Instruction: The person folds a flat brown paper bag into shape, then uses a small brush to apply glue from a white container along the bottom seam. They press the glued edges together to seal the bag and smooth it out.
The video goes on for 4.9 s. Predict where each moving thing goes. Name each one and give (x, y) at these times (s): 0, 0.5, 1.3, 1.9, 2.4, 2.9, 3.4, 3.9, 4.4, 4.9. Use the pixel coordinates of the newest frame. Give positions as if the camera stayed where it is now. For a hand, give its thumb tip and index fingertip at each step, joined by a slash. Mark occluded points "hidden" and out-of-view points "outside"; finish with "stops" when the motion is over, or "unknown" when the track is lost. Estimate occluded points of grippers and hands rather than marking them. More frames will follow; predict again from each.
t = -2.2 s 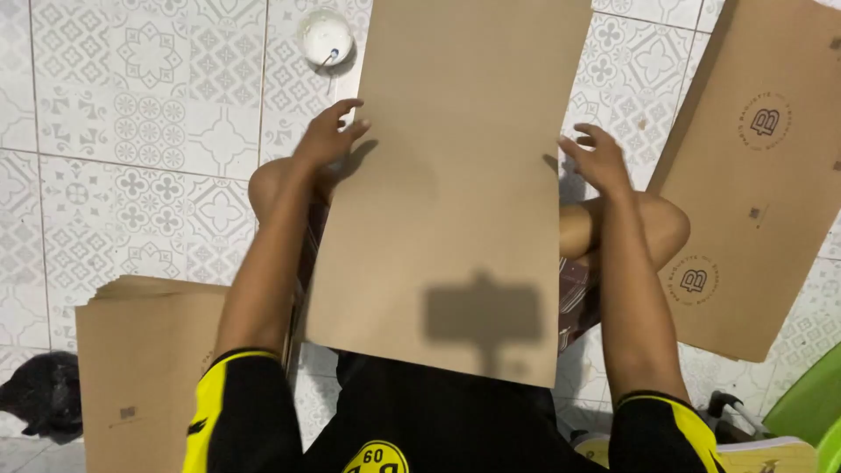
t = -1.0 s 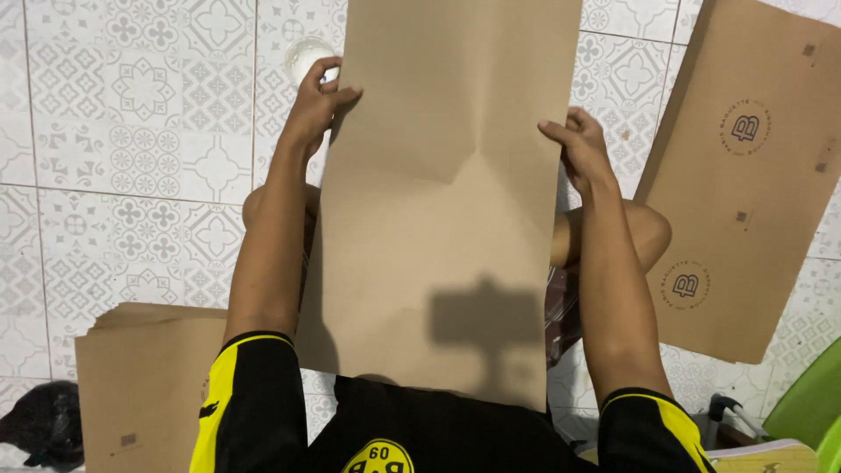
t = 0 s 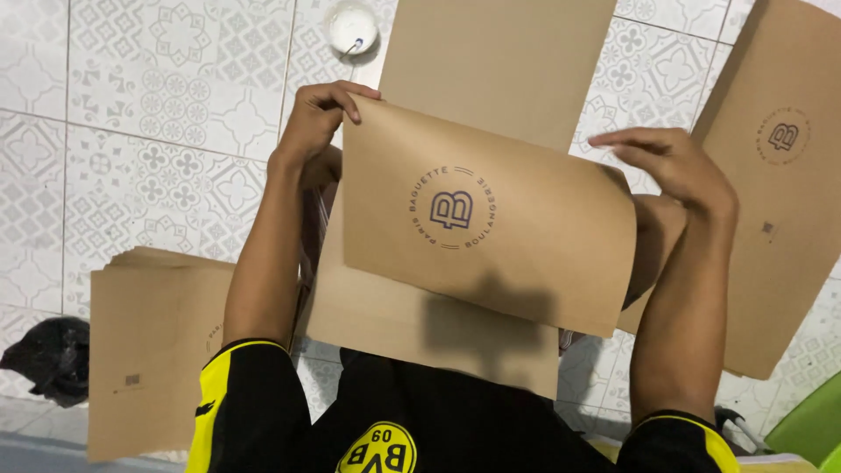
brown paper bag sheet with printed logo: (467, 230) (439, 236) (439, 236) (446, 238) (458, 239) (465, 241) (465, 242) (441, 243) (428, 244) (420, 241)
left hand: (344, 123)/(355, 123) (347, 114)/(356, 99) (358, 117)/(355, 108) (422, 123)/(415, 117) (470, 144)/(464, 133) (487, 155)/(488, 142) (485, 150)/(487, 150) (366, 148)/(359, 123) (361, 143)/(352, 126) (352, 131)/(349, 122)
right hand: (613, 150)/(593, 144) (470, 183)/(461, 137) (473, 176)/(462, 134) (484, 179)/(479, 137) (518, 180)/(528, 153) (534, 171)/(538, 151) (513, 163)/(512, 154) (511, 157)/(509, 147) (443, 151)/(436, 140) (417, 141)/(413, 133)

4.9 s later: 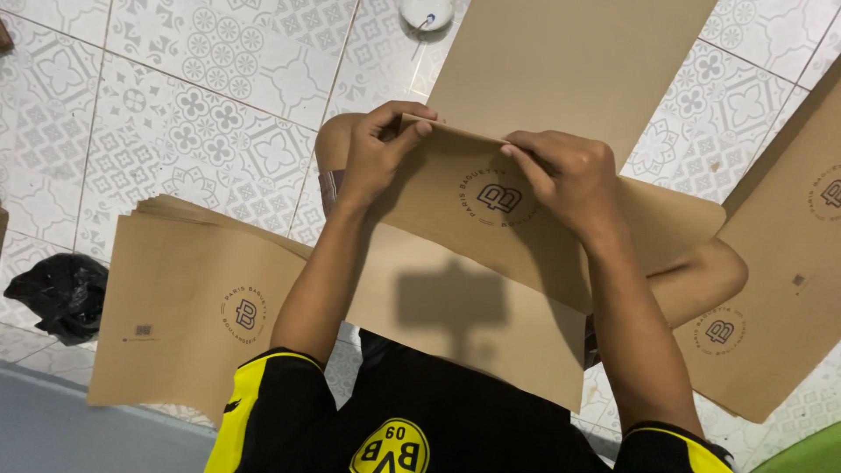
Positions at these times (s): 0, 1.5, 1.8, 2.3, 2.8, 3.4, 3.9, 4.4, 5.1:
brown paper bag sheet with printed logo: (489, 252) (506, 250) (517, 247) (537, 256) (550, 258) (547, 251) (546, 249) (543, 247) (530, 245)
left hand: (438, 125)/(436, 114) (414, 108)/(416, 110) (426, 95)/(423, 88) (566, 166)/(565, 162) (640, 185)/(638, 179) (678, 213)/(687, 195) (704, 221)/(702, 211) (719, 234)/(717, 225) (665, 212)/(659, 188)
right hand: (508, 148)/(506, 140) (505, 137)/(507, 131) (597, 163)/(605, 156) (648, 205)/(661, 184) (668, 212)/(681, 191) (683, 217)/(703, 207) (683, 220)/(713, 214) (684, 225)/(701, 222) (697, 219)/(706, 221)

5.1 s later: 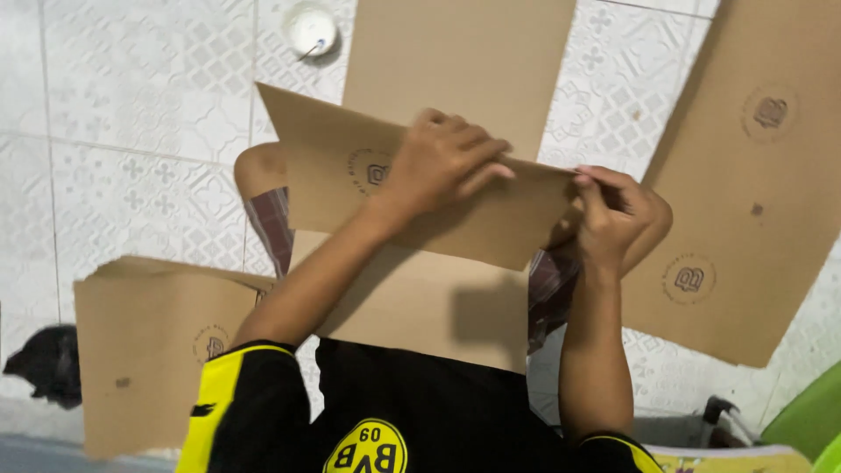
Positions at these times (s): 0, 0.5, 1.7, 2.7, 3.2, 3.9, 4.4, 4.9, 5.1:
brown paper bag sheet with printed logo: (414, 230) (394, 231) (388, 215) (429, 203) (433, 194) (451, 62) (453, 64) stops
left hand: (511, 170)/(505, 149) (281, 112)/(272, 97) (275, 83)/(275, 84) (335, 106)/(315, 72) (348, 157)/(347, 130) (374, 152)/(371, 112) (366, 134)/(353, 102) (362, 124)/(345, 104) (359, 121)/(345, 104)
right hand: (572, 170)/(583, 171) (593, 144)/(595, 147) (384, 96)/(381, 85) (565, 138)/(590, 103) (526, 181)/(529, 157) (507, 163)/(519, 128) (517, 153)/(539, 127) (525, 150)/(550, 133) (529, 147)/(548, 136)

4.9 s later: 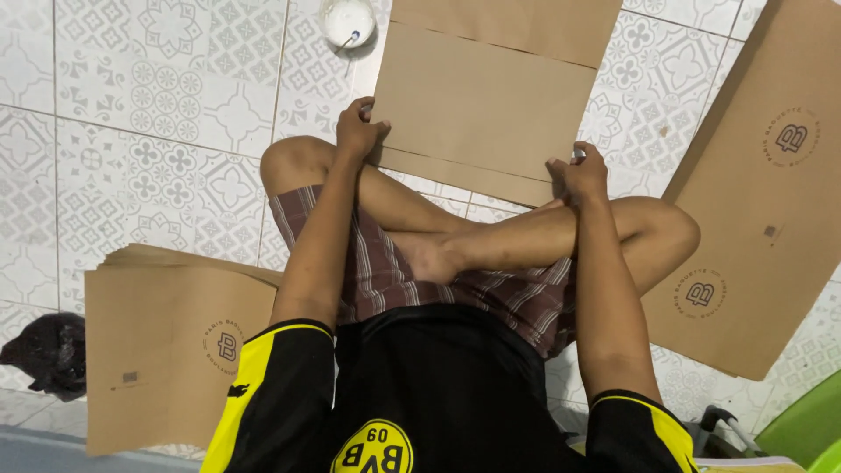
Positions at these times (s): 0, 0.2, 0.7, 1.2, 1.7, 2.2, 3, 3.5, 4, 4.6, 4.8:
brown paper bag sheet with printed logo: (489, 72) (488, 74) (486, 71) (487, 93) (474, 125) (460, 135) (465, 131) (458, 132) stops
left hand: (388, 123)/(372, 101) (386, 121)/(372, 102) (366, 118)/(377, 97) (352, 114)/(344, 128) (365, 113)/(362, 103) (376, 182)/(372, 151) (371, 185)/(371, 158) (368, 179)/(364, 168) (379, 180)/(375, 176) (372, 178)/(372, 168) (390, 182)/(390, 177)
right hand: (551, 160)/(576, 145) (556, 158)/(574, 148) (578, 157)/(568, 134) (634, 151)/(639, 158) (469, 193)/(492, 129) (451, 192)/(442, 154) (423, 188)/(400, 145) (415, 190)/(402, 153) (416, 185)/(408, 167) stops

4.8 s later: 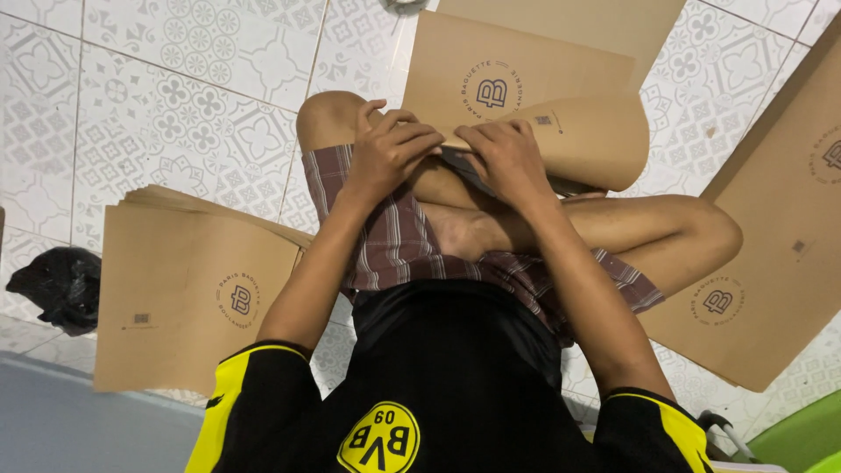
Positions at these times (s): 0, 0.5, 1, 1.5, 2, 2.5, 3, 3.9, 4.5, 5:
brown paper bag sheet with printed logo: (519, 105) (520, 105) (531, 104) (534, 105) (535, 105) (534, 100) (541, 99) (554, 100) stops
left hand: (442, 145)/(443, 139) (460, 143)/(458, 136) (469, 145)/(469, 143) (506, 159)/(508, 148) (524, 163)/(523, 161) (544, 165)/(544, 159) (570, 174)/(568, 172) (609, 188)/(604, 177) (634, 195)/(629, 187) (603, 196)/(611, 184)
right hand: (466, 153)/(456, 134) (509, 167)/(507, 143) (517, 171)/(517, 141) (527, 171)/(526, 151) (538, 183)/(538, 159) (562, 190)/(569, 162) (578, 191)/(590, 170) (615, 191)/(626, 181) (618, 192)/(630, 181) (628, 195)/(629, 190)

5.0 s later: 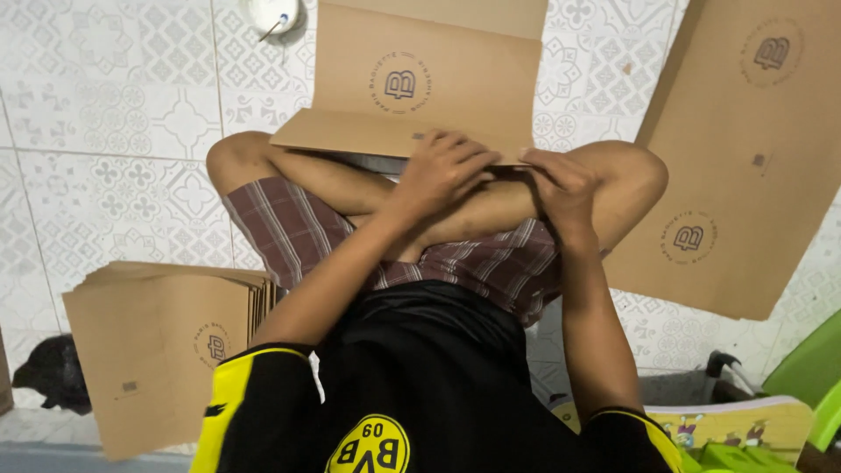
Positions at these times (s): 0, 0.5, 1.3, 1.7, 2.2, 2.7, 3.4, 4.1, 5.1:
brown paper bag sheet with printed logo: (420, 89) (408, 96) (379, 101) (387, 97) (402, 95) (411, 74) (424, 49) (427, 25) (423, 39)
left hand: (493, 172)/(496, 159) (309, 164)/(305, 156) (299, 174)/(297, 169) (304, 174)/(301, 173) (302, 171)/(302, 169) (303, 126)/(302, 124) (313, 122)/(316, 98) (314, 63)/(292, 52) (324, 95)/(321, 66)
right hand: (527, 163)/(522, 159) (540, 167)/(538, 160) (326, 174)/(318, 168) (319, 176)/(313, 173) (526, 182)/(516, 170) (529, 153)/(532, 129) (525, 139)/(523, 136) (514, 86)/(540, 72) (521, 105)/(530, 87)

